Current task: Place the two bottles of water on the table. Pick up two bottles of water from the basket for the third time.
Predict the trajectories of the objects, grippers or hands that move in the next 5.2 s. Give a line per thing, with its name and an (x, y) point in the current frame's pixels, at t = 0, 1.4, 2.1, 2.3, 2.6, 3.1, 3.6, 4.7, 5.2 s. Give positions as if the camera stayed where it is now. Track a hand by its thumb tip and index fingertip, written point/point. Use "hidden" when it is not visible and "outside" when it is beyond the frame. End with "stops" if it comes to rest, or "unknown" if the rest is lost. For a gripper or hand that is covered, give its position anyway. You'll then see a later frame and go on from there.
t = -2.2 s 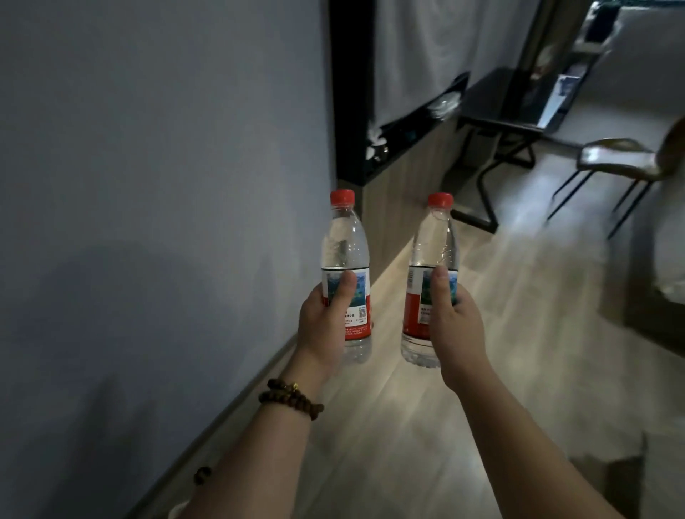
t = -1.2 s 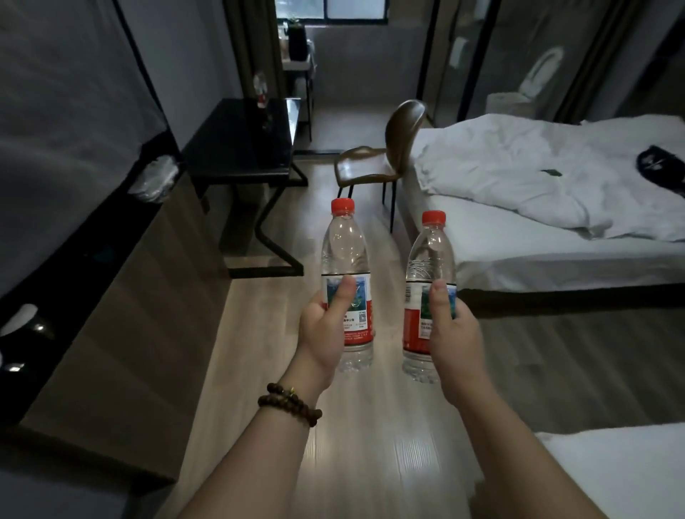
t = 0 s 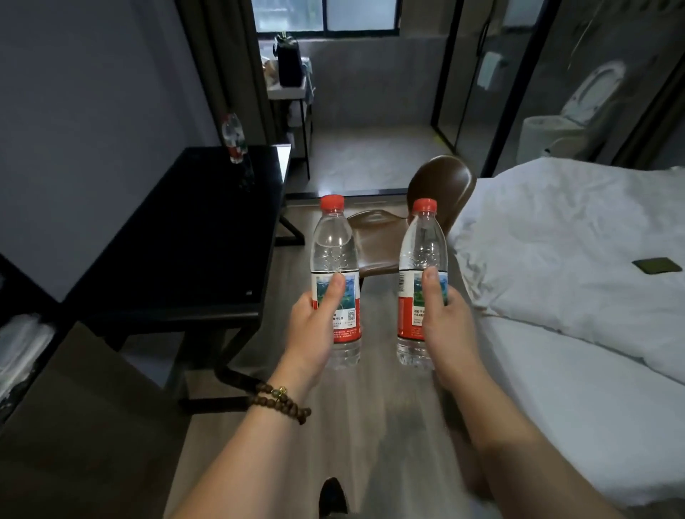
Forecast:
clear water bottle with red cap: (336, 284) (222, 123) (177, 129) (180, 122) (204, 97) (229, 100) (241, 127) (248, 146) (248, 146)
clear water bottle with red cap: (422, 285) (257, 121) (203, 125) (197, 117) (212, 93) (235, 95) (247, 125) (251, 140) (253, 141)
left hand: (345, 277)/(350, 291) (225, 114)/(228, 131) (179, 118)/(180, 134) (183, 109)/(180, 128) (209, 85)/(199, 105) (239, 101)/(228, 101) (252, 128)/(238, 128) (259, 145)/(243, 149) (235, 118)/(212, 112)
right hand: (430, 268)/(411, 293) (255, 106)/(255, 129) (200, 114)/(201, 127) (195, 106)/(196, 119) (216, 81)/(209, 99) (241, 96)/(233, 98) (254, 127)/(247, 126) (260, 141)/(248, 138) (245, 104)/(226, 92)

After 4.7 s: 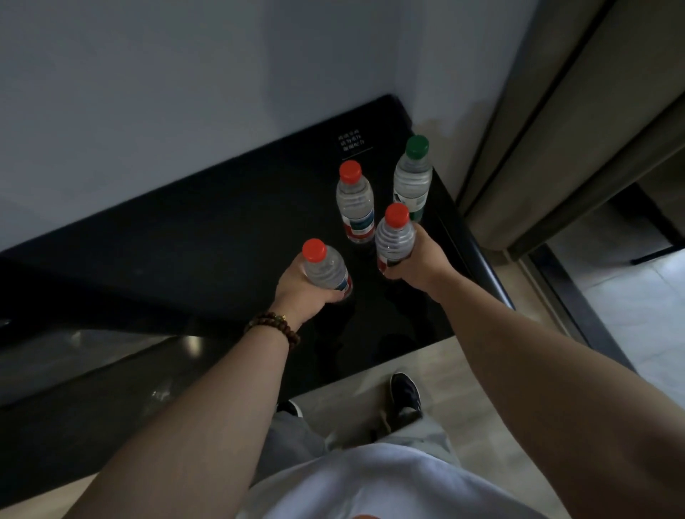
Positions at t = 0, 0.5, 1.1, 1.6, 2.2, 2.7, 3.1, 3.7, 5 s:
left hand: (345, 297)/(324, 261) (244, 260)/(223, 188) (22, 375)/(1, 316) outside outside outside outside outside outside
right hand: (385, 275)/(400, 229) (329, 237)/(360, 130) (72, 328)/(68, 232) (10, 387)/(4, 306) outside outside outside outside outside

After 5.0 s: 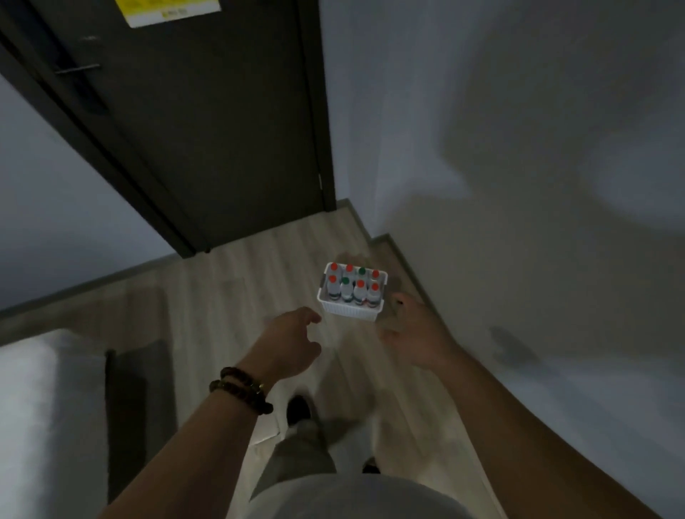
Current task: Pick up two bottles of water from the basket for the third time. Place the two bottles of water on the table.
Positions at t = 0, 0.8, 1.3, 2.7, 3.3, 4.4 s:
clear water bottle with red cap: (360, 292) (360, 292) (360, 292) (353, 298) (351, 302) (349, 149)
clear water bottle with red cap: (374, 294) (374, 294) (374, 294) (369, 299) (367, 304) (388, 142)
left hand: (317, 344)/(318, 313) (328, 245)/(331, 242) (342, 287)/(345, 285) (349, 295)/(349, 292) (353, 305)/(351, 293) (355, 140)/(352, 127)
right hand: (383, 336)/(388, 308) (372, 248)/(380, 239) (373, 291)/(379, 286) (370, 297)/(368, 288) (357, 308)/(363, 297) (376, 141)/(384, 120)

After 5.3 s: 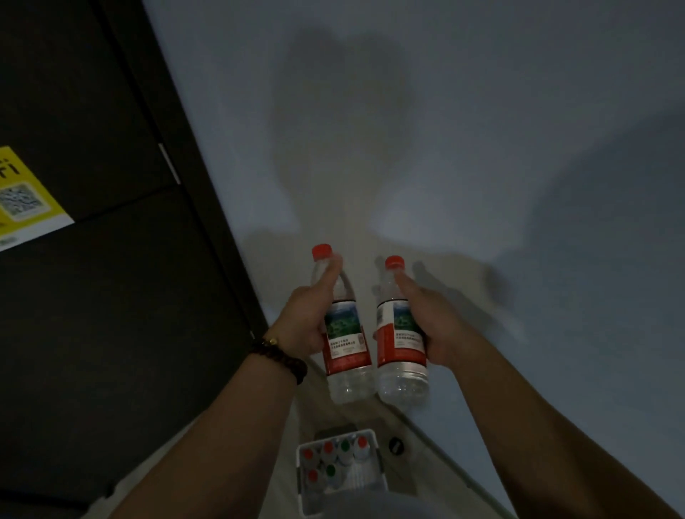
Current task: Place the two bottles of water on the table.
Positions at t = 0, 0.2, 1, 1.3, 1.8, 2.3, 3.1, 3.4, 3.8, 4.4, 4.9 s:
clear water bottle with red cap: (341, 326) (347, 346) (355, 349) (363, 344) (384, 365) outside hidden hidden hidden hidden hidden
clear water bottle with red cap: (400, 333) (404, 348) (407, 345) (414, 348) (426, 399) outside hidden hidden hidden hidden hidden
left hand: (348, 259)/(346, 289) (369, 317)/(351, 315) (383, 315)/(368, 334) (384, 322)/(383, 340) (393, 353)/(399, 373) outside unknown
right hand: (389, 269)/(379, 299) (384, 296)/(385, 319) (401, 310)/(401, 342) (414, 313)/(405, 346) (436, 378)/(417, 389) outside unknown

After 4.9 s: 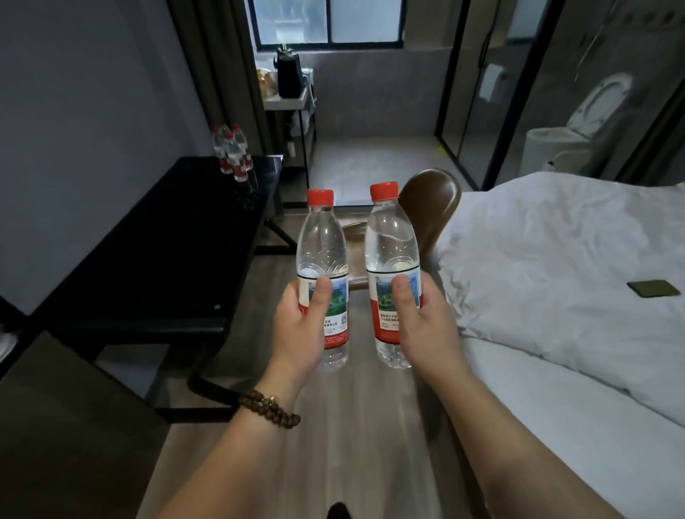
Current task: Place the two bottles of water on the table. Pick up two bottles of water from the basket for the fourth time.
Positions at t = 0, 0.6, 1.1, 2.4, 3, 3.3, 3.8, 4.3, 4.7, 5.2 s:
clear water bottle with red cap: (323, 281) (307, 174) (254, 148) (170, 134) (197, 142) (204, 157) (209, 166) stops
clear water bottle with red cap: (393, 278) (349, 169) (287, 138) (188, 125) (207, 137) (212, 148) (215, 156) stops
left hand: (328, 270)/(329, 277) (310, 164)/(311, 172) (255, 131)/(254, 148) (180, 131)/(162, 125) (206, 139)/(192, 133) (212, 153)/(198, 150) (215, 161)/(200, 161) (218, 159)/(194, 159) (201, 148)/(171, 144) (193, 183)/(164, 182)
right hand: (402, 277)/(391, 276) (349, 158)/(344, 169) (289, 125)/(286, 139) (188, 121)/(178, 119) (206, 132)/(198, 128) (211, 143)/(207, 139) (214, 148)/(205, 147) (218, 146)/(200, 145) (206, 135)/(185, 134) (195, 164)/(172, 163)

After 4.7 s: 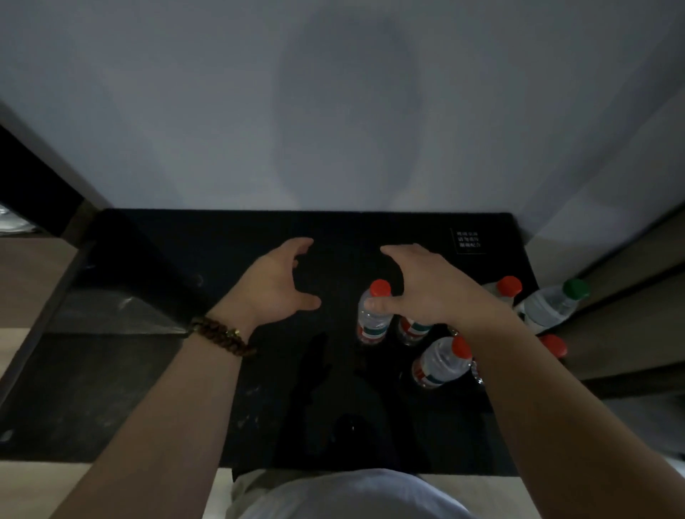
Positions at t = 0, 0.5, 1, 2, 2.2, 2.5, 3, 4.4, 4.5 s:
left hand: (320, 304)/(312, 237) (148, 343)/(150, 285) (18, 374)/(19, 321) outside outside outside outside outside outside
right hand: (365, 305)/(382, 243) (207, 328)/(229, 270) (86, 356)/(103, 286) outside outside outside outside outside outside

